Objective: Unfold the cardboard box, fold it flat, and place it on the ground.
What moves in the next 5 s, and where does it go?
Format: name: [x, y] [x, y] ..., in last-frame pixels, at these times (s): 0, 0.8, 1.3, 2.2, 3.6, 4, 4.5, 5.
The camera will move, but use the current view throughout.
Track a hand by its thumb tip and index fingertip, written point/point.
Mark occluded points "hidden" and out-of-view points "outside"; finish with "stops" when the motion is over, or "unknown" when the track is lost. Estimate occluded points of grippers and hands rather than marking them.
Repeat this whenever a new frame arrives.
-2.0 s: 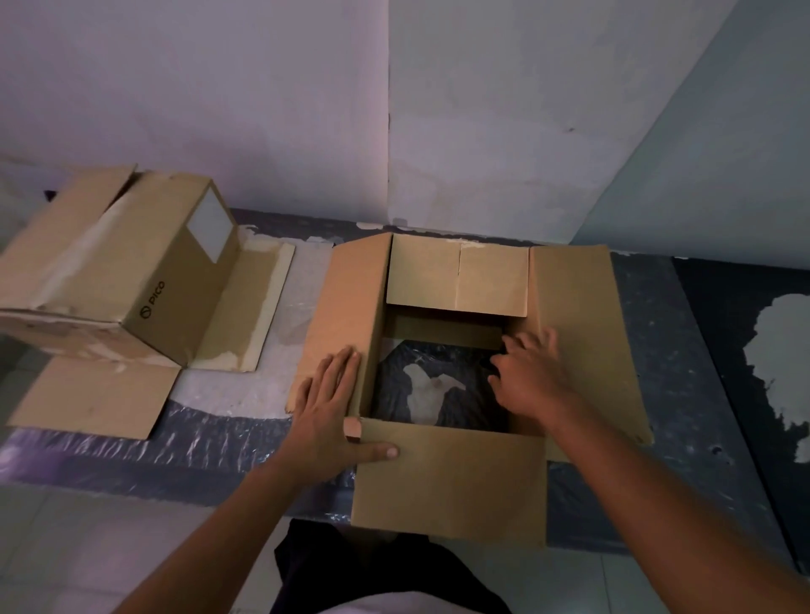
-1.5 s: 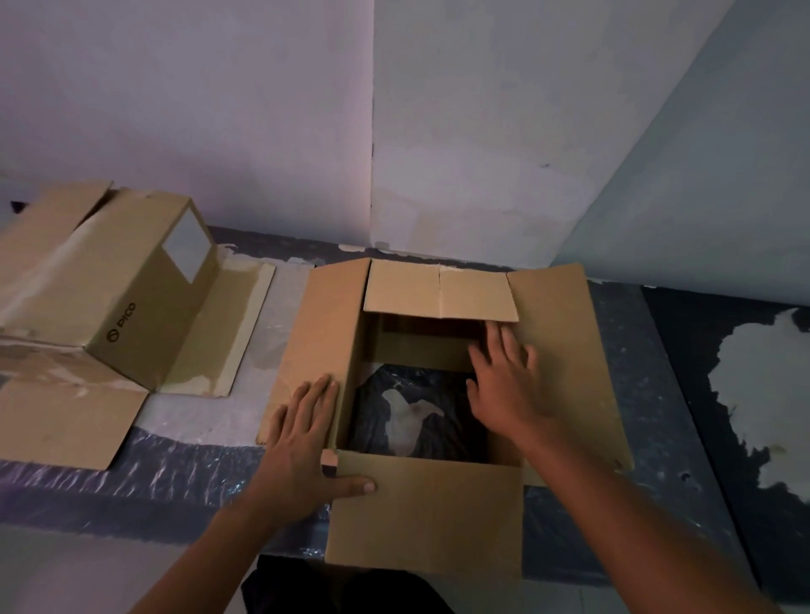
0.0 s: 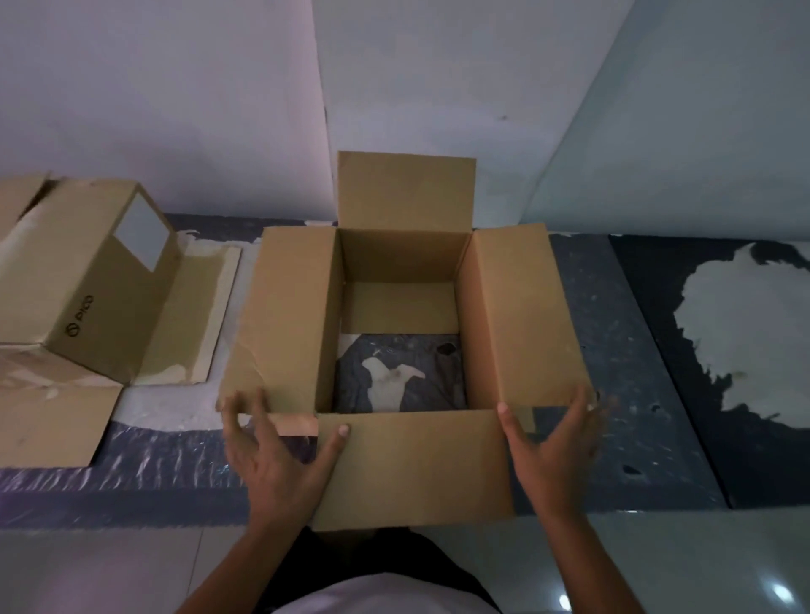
brown cardboard box with red-bordered hazard mark: [405, 339] [406, 339] [408, 349] [412, 367] [416, 382] [452, 355] [568, 377] [560, 386]
left hand: [345, 424]/[263, 388] [340, 389]/[340, 379] unknown
right hand: [502, 407]/[572, 380] [523, 379]/[513, 399] unknown

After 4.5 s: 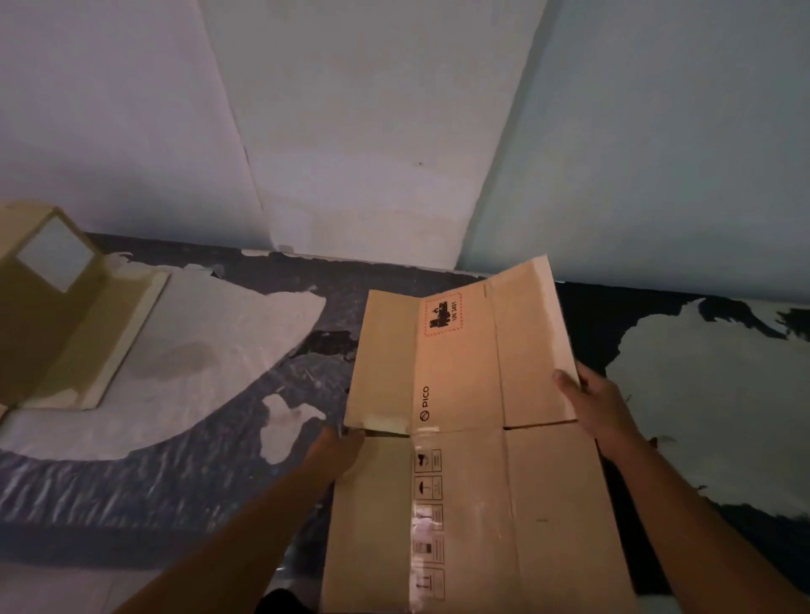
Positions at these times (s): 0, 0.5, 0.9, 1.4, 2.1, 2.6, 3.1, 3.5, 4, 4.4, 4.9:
brown cardboard box with red-bordered hazard mark: [459, 433] [457, 443] [428, 436] [122, 448] outside outside outside outside outside [12, 415] outside
left hand: [359, 433]/[343, 435] [371, 412]/[364, 410] [360, 395]/[356, 405] outside unknown
right hand: [559, 373]/[559, 363] [550, 404]/[560, 405] [521, 387]/[528, 394] [273, 322]/[288, 325] outside outside outside outside [19, 393]/[25, 391] [66, 403]/[74, 399] outside

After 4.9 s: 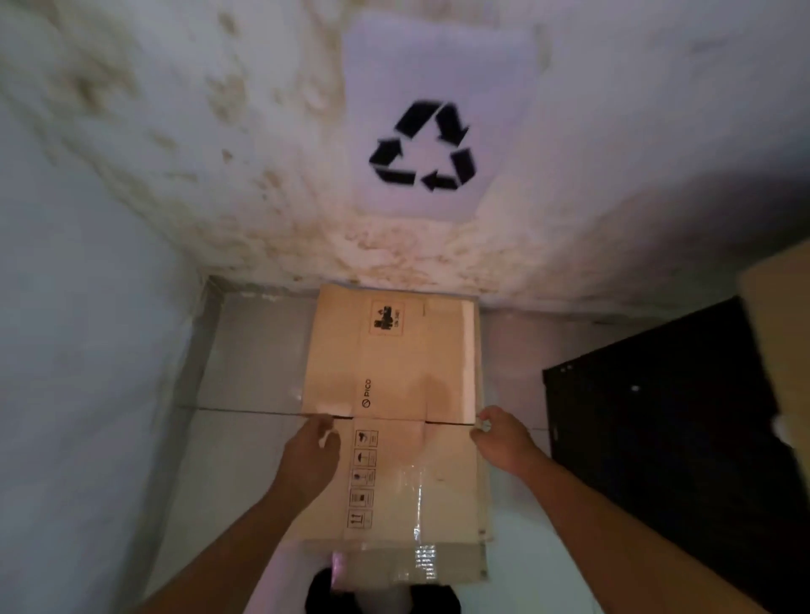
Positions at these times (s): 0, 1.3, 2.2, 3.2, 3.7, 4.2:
brown cardboard box with red-bordered hazard mark: [390, 419] [429, 441] stops
brown cardboard box with white label: [785, 342] [809, 332] [788, 360] [771, 355] [800, 358] outside

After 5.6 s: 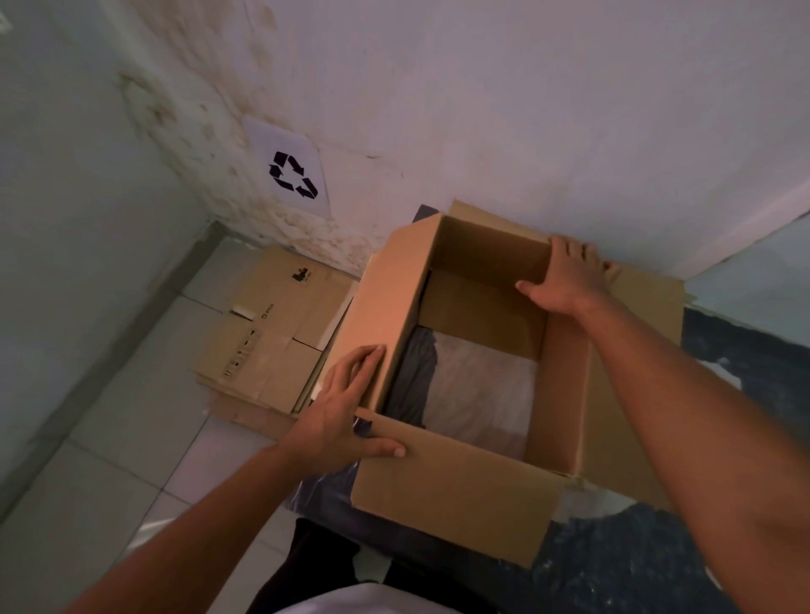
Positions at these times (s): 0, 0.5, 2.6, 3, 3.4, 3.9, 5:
brown cardboard box with white label: [481, 361] [484, 367] [490, 454] [441, 445] [468, 479] [473, 459] [668, 481]
left hand: [407, 451]/[383, 345] [390, 411]/[375, 353] [532, 477]/[507, 386] [439, 435]/[432, 374] [514, 442]/[514, 387] [447, 414]/[444, 379] [556, 432]/[513, 428]
right hand: [517, 284]/[555, 241] [565, 394]/[592, 356] [531, 403]/[509, 402] [472, 394]/[523, 309] [474, 372]/[489, 315] [545, 351]/[557, 331] outside

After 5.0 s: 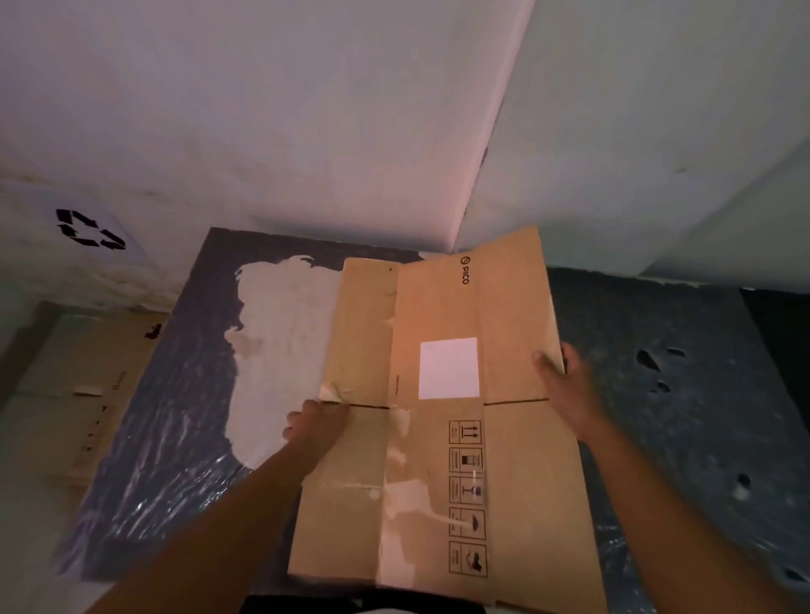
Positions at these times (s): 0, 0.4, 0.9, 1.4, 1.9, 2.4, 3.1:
brown cardboard box with white label: [440, 411] [436, 414] [390, 416] outside outside outside [48, 396]
left hand: [345, 402]/[317, 411] [345, 382]/[340, 403] [293, 379]/[294, 393] outside outside outside outside
right hand: [536, 352]/[541, 348] [522, 373]/[530, 366] [480, 368]/[486, 360] [175, 344]/[193, 314] outside outside [120, 392]/[128, 378]

